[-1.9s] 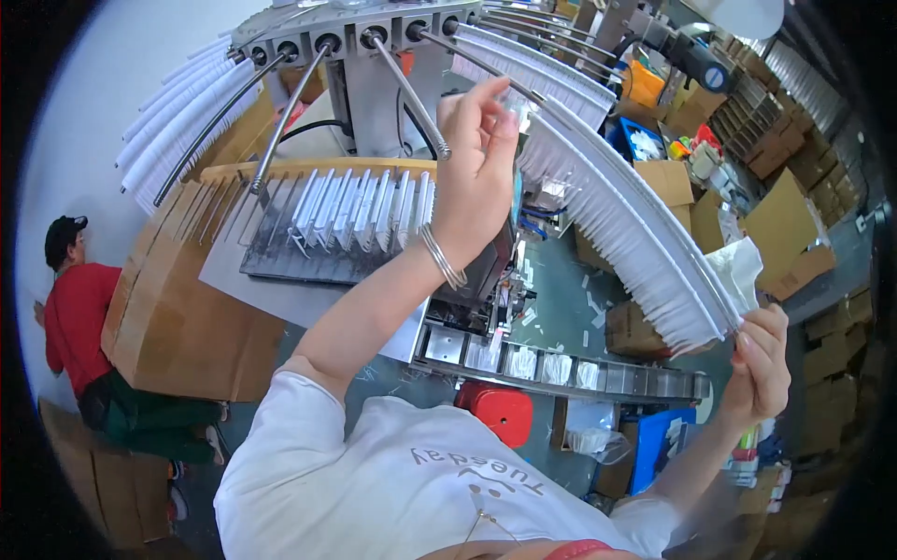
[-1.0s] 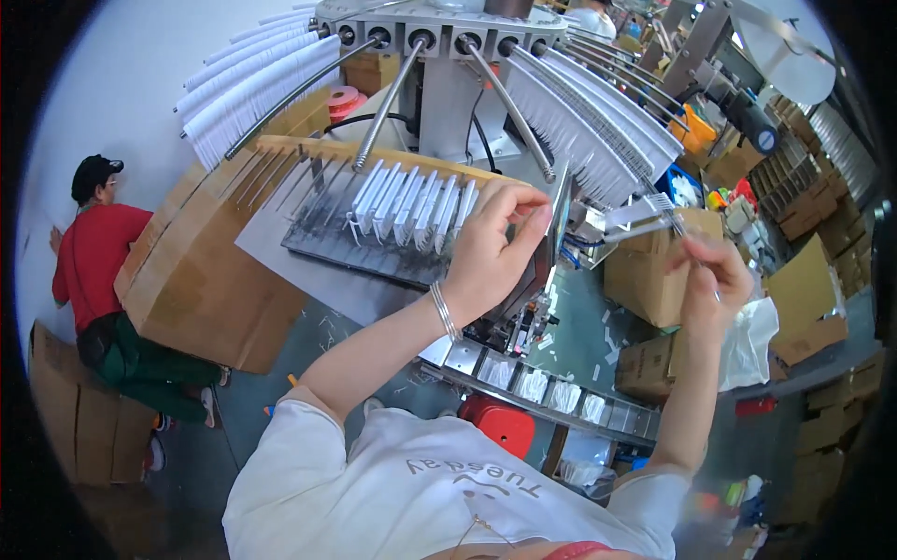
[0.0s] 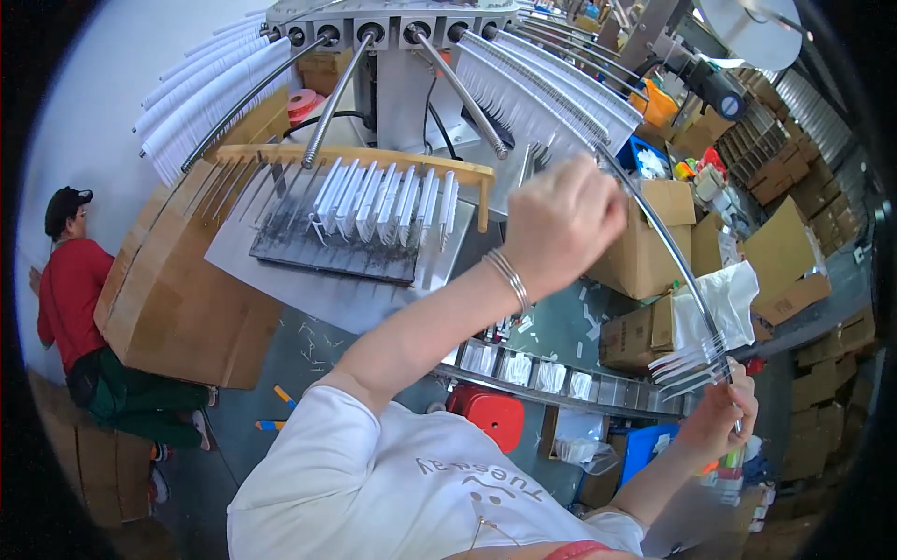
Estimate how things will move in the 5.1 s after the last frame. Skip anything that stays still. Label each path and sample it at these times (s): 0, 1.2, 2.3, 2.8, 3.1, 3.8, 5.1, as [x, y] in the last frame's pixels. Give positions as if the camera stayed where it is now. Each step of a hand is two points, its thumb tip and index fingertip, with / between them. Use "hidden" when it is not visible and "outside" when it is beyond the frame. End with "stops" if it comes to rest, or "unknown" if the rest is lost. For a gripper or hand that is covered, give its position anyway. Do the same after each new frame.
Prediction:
thin metal rod: [685, 266] [678, 274] [452, 395] [456, 428] [430, 438] [491, 482] [311, 337]
left hand: [616, 210]/[609, 207] [581, 173]/[570, 175] [568, 415]/[610, 358] [536, 384]/[548, 369] [512, 376]/[516, 359] [492, 484]/[516, 448] [317, 189]/[336, 180]
right hand: [730, 416]/[726, 393] [736, 392]/[733, 376] [606, 372]/[618, 352] [373, 477]/[423, 477] [353, 496]/[385, 508] [439, 538]/[467, 534] [285, 458]/[310, 450]

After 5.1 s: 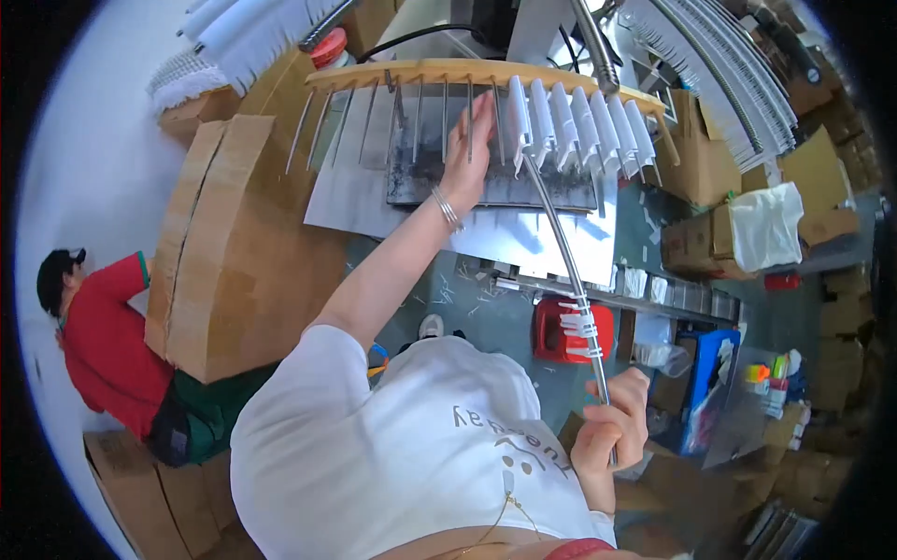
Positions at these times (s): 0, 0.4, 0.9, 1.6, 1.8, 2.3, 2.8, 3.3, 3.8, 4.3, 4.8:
thin metal rod: [577, 287] [551, 283] [512, 238] [570, 332] [565, 332] [590, 333] [579, 296] [561, 219] [597, 283] [604, 341] [610, 390]
bunch of white tags: [520, 123] [525, 110] [533, 248] [586, 346] [581, 346] [584, 341] [576, 308] [555, 214] [585, 271] [616, 340] [625, 390]
left hand: [486, 109]/[490, 98] [505, 87]/[518, 84] [484, 165]/[496, 167] [525, 260]/[548, 268] [519, 255]/[544, 269] [476, 210]/[502, 204] [508, 105]/[518, 95] [523, 102]/[534, 102] [536, 172]/[551, 177] [650, 255]/[642, 269] [684, 324]/[682, 334]
right hand: [607, 429]/[596, 408] [536, 359]/[539, 352] [519, 331]/[532, 330] [574, 425]/[582, 414] [571, 427]/[580, 416] [581, 434]/[581, 417] [587, 414]/[576, 399] [570, 312]/[560, 313] [622, 416]/[605, 398] [537, 441]/[546, 436] [705, 334]/[691, 335]

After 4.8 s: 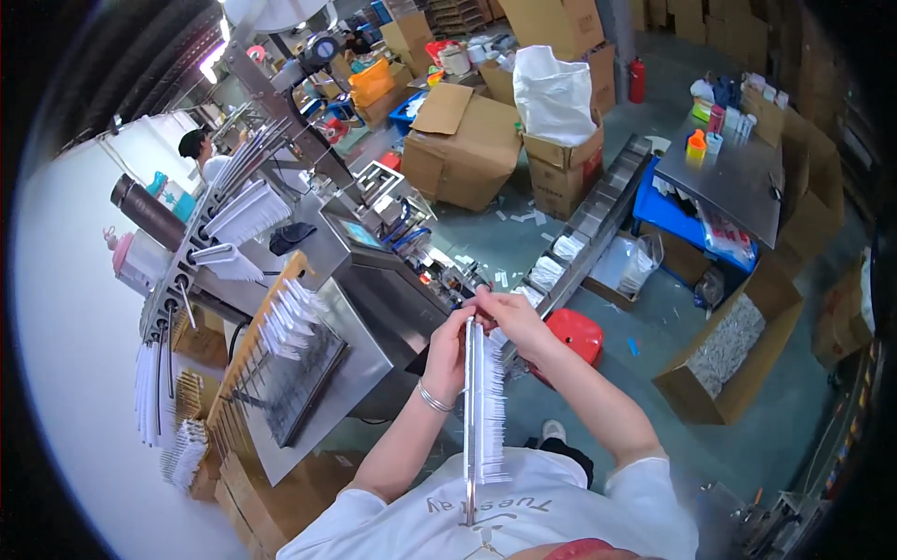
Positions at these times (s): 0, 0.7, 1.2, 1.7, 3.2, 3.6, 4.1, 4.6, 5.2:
thin metal rod: [469, 420] [477, 402] [505, 333] [356, 319] [235, 336] [191, 328] [211, 342] [239, 365] [273, 331]
bunch of white tags: [486, 403] [480, 389] [510, 357] [381, 325] [254, 352] [208, 323] [206, 314] stops
left hand: [468, 309]/[479, 314] [468, 503]/[478, 496] [451, 454]/[452, 451] [298, 373]/[289, 362] [215, 355]/[188, 342] [266, 373]/[237, 362] [248, 372]/[239, 369] [228, 321]/[218, 337] [247, 345]/[236, 361]
right hand: [479, 293]/[477, 308] [464, 299]/[463, 308] [524, 228]/[520, 238] [494, 211]/[479, 211] [290, 436]/[273, 414] [219, 341]/[206, 337] [232, 387]/[236, 346] [305, 488]/[307, 434] [346, 472]/[353, 424]

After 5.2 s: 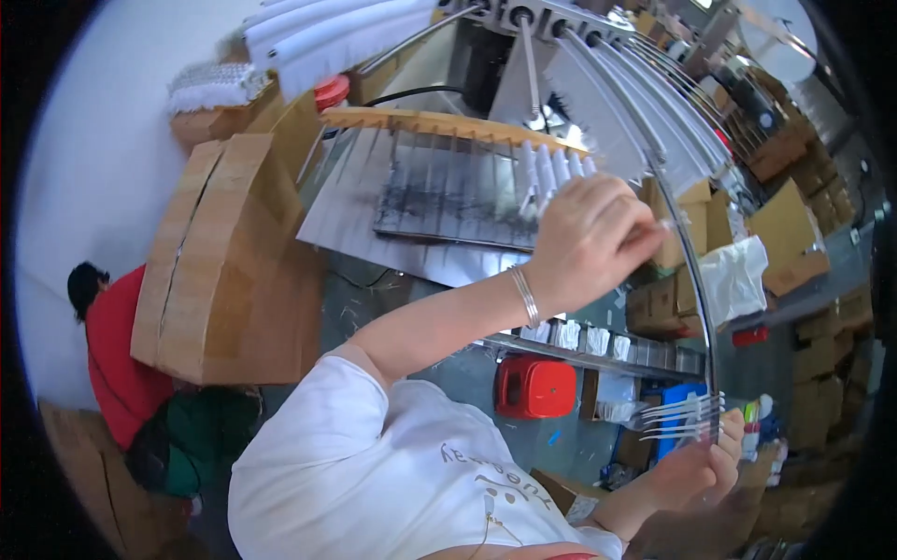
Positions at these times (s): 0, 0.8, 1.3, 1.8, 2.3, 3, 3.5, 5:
thin metal rod: [699, 294] [521, 359] [536, 330] [552, 310] [547, 253] [574, 311] [575, 296] [596, 316]
bunch of white tags: hidden [537, 175] [537, 175] [537, 175] [538, 181] [573, 311] [567, 287] [590, 305]
left hand: [659, 243]/[642, 233] [629, 395]/[663, 321] [569, 241]/[565, 221] [546, 314]/[558, 247] [507, 163]/[512, 155] [527, 164]/[536, 167] [534, 159]/[546, 163] [568, 232]/[572, 244]
right hand: [707, 487]/[715, 455] [661, 353]/[657, 337] [491, 409]/[518, 390] [543, 391]/[542, 381] [543, 305]/[542, 296] [574, 396]/[567, 392] [574, 368]/[563, 365] [612, 419]/[600, 420]

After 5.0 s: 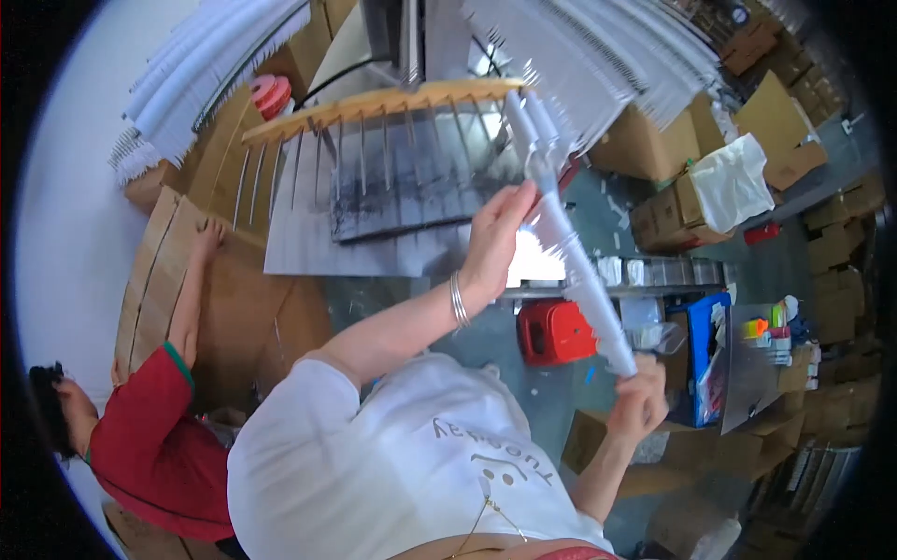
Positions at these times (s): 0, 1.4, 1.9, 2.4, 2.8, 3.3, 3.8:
thin metal rod: [586, 280] [558, 384] [609, 384] [587, 292] [585, 265] [662, 266] [672, 332]
bunch of white tags: [575, 273] [563, 370] [610, 385] [589, 300] [572, 288] [637, 283] [608, 358]
left hand: [529, 191]/[540, 201] [505, 329]/[503, 326] [555, 474]/[548, 469] [470, 350]/[470, 340] [436, 257]/[419, 217] [504, 200]/[485, 157] [338, 101]/[354, 1]
right hand: [628, 388]/[617, 389] [588, 257]/[579, 270] [661, 273]/[649, 278] [726, 250]/[709, 241] [729, 293]/[715, 280] [765, 361]/[758, 338] [732, 530]/[729, 501]

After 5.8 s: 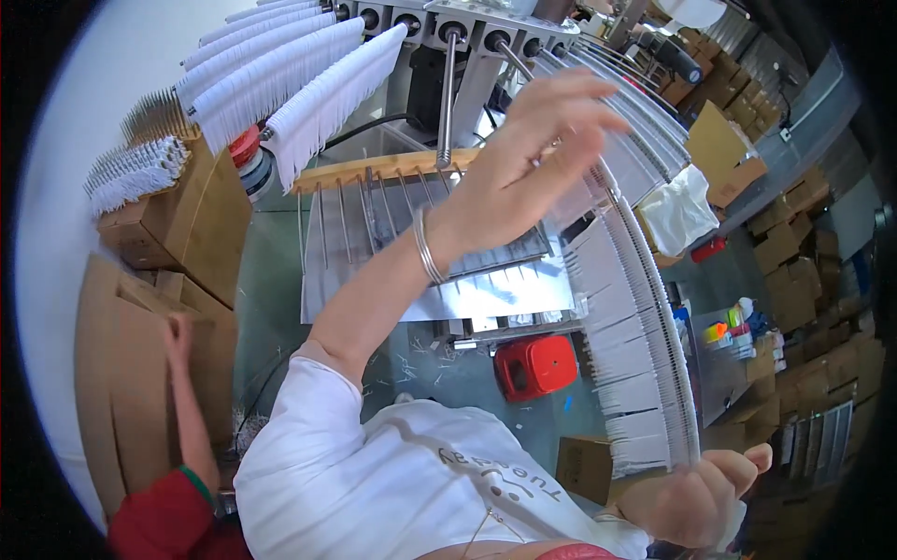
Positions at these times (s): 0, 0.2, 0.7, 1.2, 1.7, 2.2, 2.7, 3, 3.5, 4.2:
thin metal rod: [666, 315] [666, 299] [590, 160] [609, 220] [654, 337] [671, 327] [546, 395] [583, 337] [612, 299] [595, 262]
bunch of white tags: [624, 322] [616, 285] [556, 154] [540, 132] [540, 132] [540, 132] [540, 132] hidden hidden hidden
left hand: [591, 144]/[617, 130] [530, 112]/[558, 107] [487, 98]/[493, 86] [519, 179]/[514, 167] [580, 212]/[565, 211] [602, 388]/[580, 347] [612, 313]/[620, 288] [590, 268]/[591, 253] [521, 211]/[514, 200] [522, 178]/[527, 179]
right hand: [716, 453]/[711, 458] [690, 459]/[694, 449] [634, 254]/[643, 230] [601, 311]/[627, 254] [658, 528]/[660, 487] [728, 479]/[708, 461] [627, 320]/[642, 282] [561, 410]/[578, 390] [640, 347]/[627, 342] [618, 295]/[601, 294]

